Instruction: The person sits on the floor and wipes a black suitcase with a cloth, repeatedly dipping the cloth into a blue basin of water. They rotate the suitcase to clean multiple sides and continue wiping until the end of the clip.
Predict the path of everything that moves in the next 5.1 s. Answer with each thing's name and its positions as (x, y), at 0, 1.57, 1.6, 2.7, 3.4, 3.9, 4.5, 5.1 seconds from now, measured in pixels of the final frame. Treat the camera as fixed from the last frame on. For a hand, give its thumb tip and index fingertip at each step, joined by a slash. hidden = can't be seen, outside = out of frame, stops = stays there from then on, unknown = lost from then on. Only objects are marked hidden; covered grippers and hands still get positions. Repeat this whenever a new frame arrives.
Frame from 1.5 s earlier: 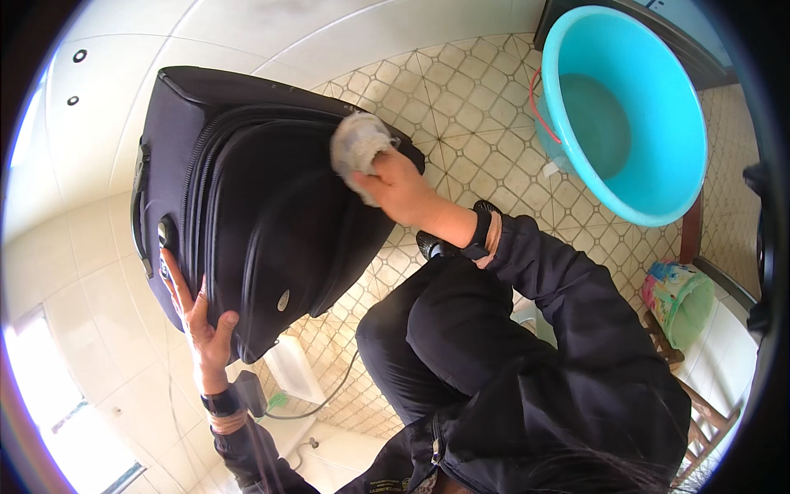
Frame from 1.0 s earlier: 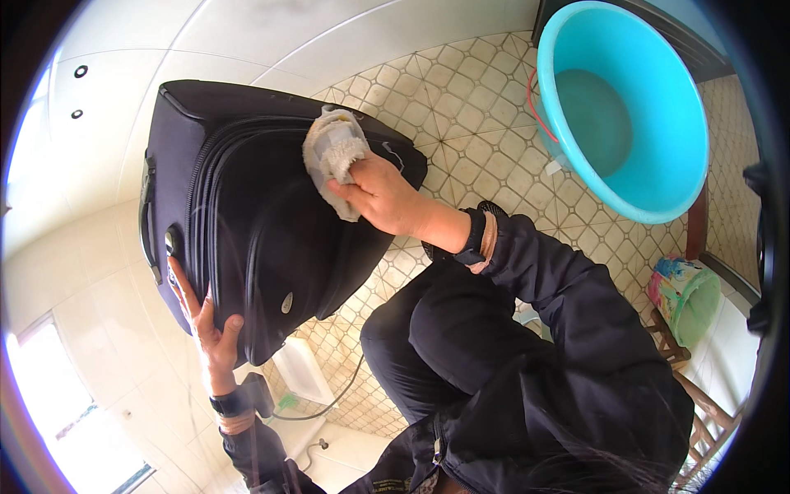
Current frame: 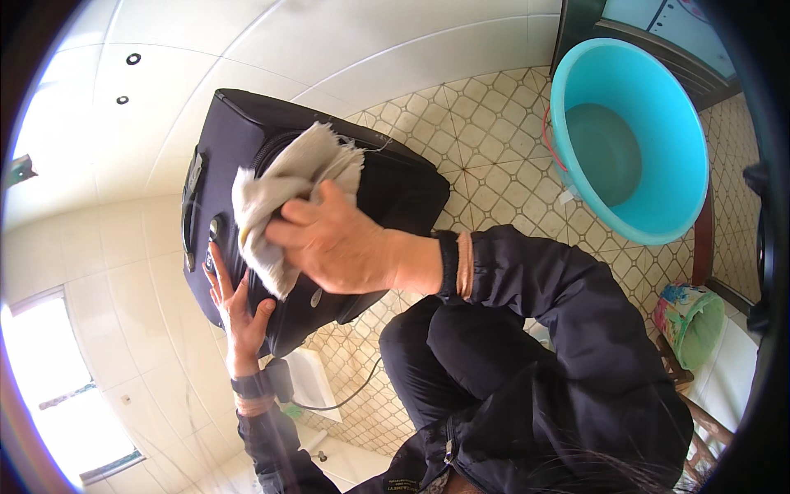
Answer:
black suitcase: (296, 210) (292, 218) (296, 215) (292, 207) (317, 210) (316, 213) (307, 213) (287, 213)
white patterned cloth: (291, 191) (398, 157) (405, 163) (346, 216) (445, 191) (448, 199) (433, 194) (318, 169)
left hand: (278, 299)/(257, 264) (299, 299)/(265, 252) (298, 302)/(263, 254) (220, 316)/(218, 306) (246, 290)/(215, 243) (289, 322)/(233, 262) (313, 326)/(262, 255) (341, 292)/(310, 237)
right hand: (295, 262)/(296, 254) (384, 176)/(388, 165) (392, 178)/(394, 168) (366, 230)/(358, 222) (444, 202)/(444, 201) (447, 215)/(448, 212) (430, 210)/(426, 202) (313, 203)/(311, 201)

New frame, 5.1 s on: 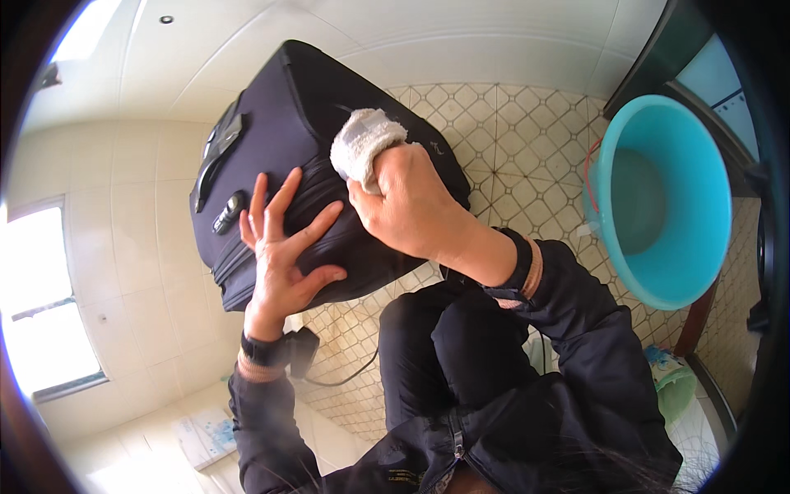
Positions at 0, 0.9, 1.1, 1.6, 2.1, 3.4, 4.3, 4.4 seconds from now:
black suitcase: (315, 179) (270, 269) (258, 314) (285, 245) (292, 226) (265, 270) (277, 254) (280, 252)
white patterned cloth: (365, 146) (526, 306) (510, 297) (250, 307) (249, 287) (227, 202) (301, 88) (277, 129)
left hand: (354, 276)/(336, 211) (347, 268)/(303, 229) (367, 370)/(336, 311) (296, 312)/(259, 303) (258, 279)/(255, 271) (271, 293)/(225, 271) (279, 286)/(241, 262) (281, 286)/(242, 261)
right hand: (351, 180)/(349, 177) (608, 296)/(554, 248) (481, 301)/(475, 252) (290, 237)/(267, 192) (314, 200)/(292, 175) (207, 202)/(192, 170) (306, 111)/(301, 91) (283, 148)/(276, 131)

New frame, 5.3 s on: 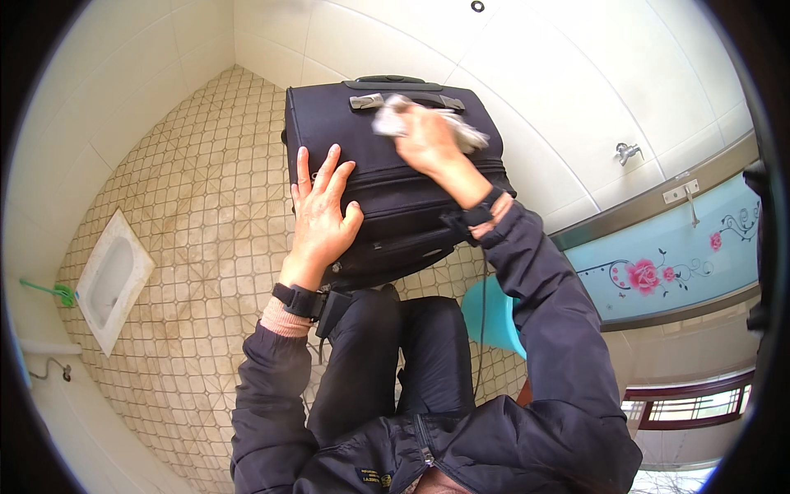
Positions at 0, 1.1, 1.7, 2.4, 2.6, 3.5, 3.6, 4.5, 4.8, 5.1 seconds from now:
black suitcase: (393, 179) (387, 174) (378, 170) (373, 181) (374, 182) (395, 173) (397, 176) (366, 182) (370, 181) (377, 205)
white patterned cloth: (413, 120) (498, 128) (425, 87) (352, 113) (348, 106) (463, 118) (485, 126) (462, 167) (484, 145) (482, 186)
left hand: (347, 206)/(348, 166) (348, 205)/(348, 169) (354, 205)/(349, 167) (355, 223)/(355, 187) (352, 218)/(351, 184) (339, 202)/(343, 165) (341, 203)/(345, 167) (392, 209)/(369, 172) (471, 249)/(437, 186) (327, 185)/(313, 134)
right hand: (401, 133)/(403, 126) (488, 108)/(487, 111) (409, 83)/(413, 82) (368, 120)/(347, 118) (360, 116)/(346, 107) (460, 125)/(458, 117) (484, 125)/(485, 123) (447, 204)/(438, 174) (478, 175)/(469, 148) (475, 197)/(475, 171)

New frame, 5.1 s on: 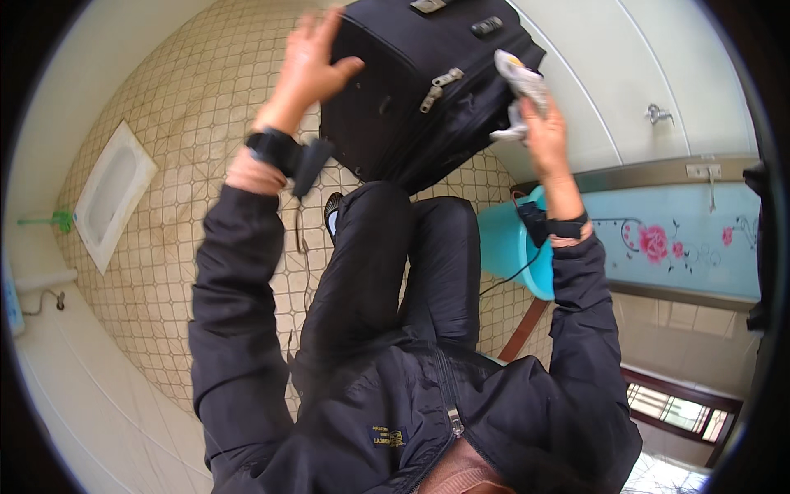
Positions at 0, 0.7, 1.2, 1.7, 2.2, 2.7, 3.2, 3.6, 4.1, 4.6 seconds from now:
black suitcase: (413, 86) (442, 89) (425, 75) (418, 67) (412, 69) (411, 73) (430, 64) (446, 55) stops
white patterned cloth: (521, 91) (545, 109) (439, 176) (434, 166) (418, 171) (381, 174) (478, 137) (499, 143) (450, 73) (399, 124)
left hand: (361, 64)/(354, 12) (430, 94)/(435, 56) (455, 104)/(484, 51) (453, 97)/(475, 40) (463, 97)/(475, 37) (466, 103)/(480, 44) (486, 100)/(498, 49) (465, 125)/(462, 111) (495, 98)/(464, 62) (399, 102)/(411, 117)
right hand: (513, 100)/(515, 76) (537, 123)/(550, 95) (430, 178)/(434, 170) (440, 155)/(430, 155) (419, 159)/(421, 161) (408, 167)/(387, 164) (505, 134)/(493, 125) (517, 177)/(493, 150) (502, 71)/(506, 48) (509, 74)/(511, 49)

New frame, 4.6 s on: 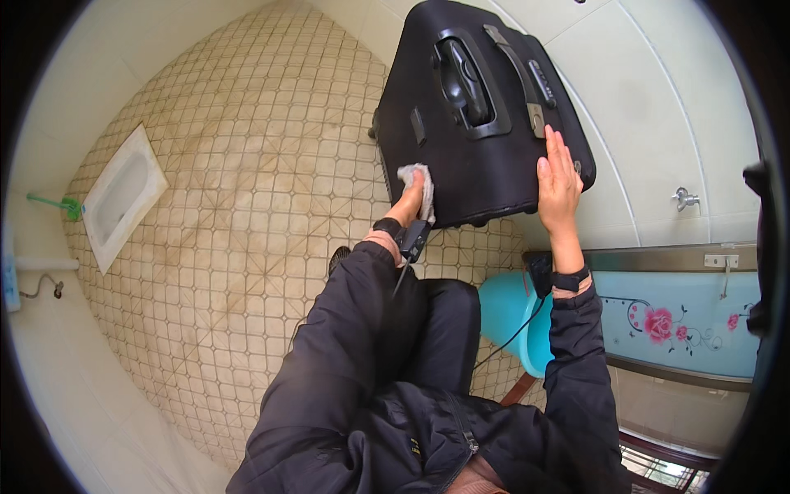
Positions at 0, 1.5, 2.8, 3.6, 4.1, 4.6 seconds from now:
white patterned cloth: (417, 188) (477, 160) (468, 180) (571, 345) (547, 313) (504, 288)
left hand: (420, 165)/(431, 179) (517, 192)/(483, 132) (471, 166)/(481, 169) (574, 332)/(574, 316) (545, 305)/(532, 285) (539, 310)/(514, 302)
right hand: (542, 158)/(548, 128) (529, 149)/(542, 122) (522, 143)/(538, 118) (586, 342)/(583, 330) (530, 312)/(539, 316) (484, 297)/(491, 292)

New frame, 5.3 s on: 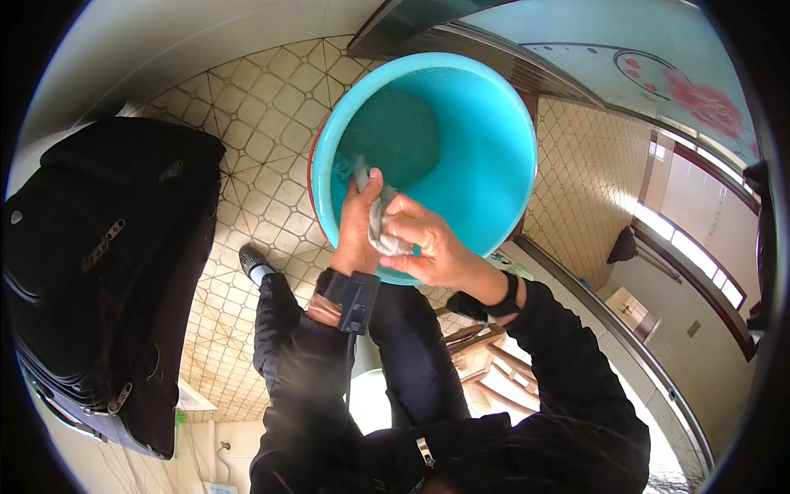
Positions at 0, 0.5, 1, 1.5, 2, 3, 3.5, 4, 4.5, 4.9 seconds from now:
white patterned cloth: (383, 216) (388, 149) (381, 201) (390, 180) (374, 158) (503, 234) (690, 348) (736, 362) (545, 215) (592, 314)
left hand: (373, 168)/(386, 169) (388, 170)/(378, 166) (359, 172)/(377, 169) (381, 179)/(388, 173) (383, 185)/(353, 186) (517, 271)/(492, 229) (572, 297)/(562, 260) (602, 304)/(598, 257) (496, 220)/(456, 197) (499, 260)/(480, 194)
right hand: (382, 265)/(385, 244) (430, 132)/(436, 131) (390, 235)/(386, 219) (380, 156)/(386, 165) (379, 177)/(379, 163) (476, 197)/(484, 200) (654, 255)/(560, 130) (581, 244)/(618, 240) (464, 169)/(487, 185) (515, 161)/(497, 190)

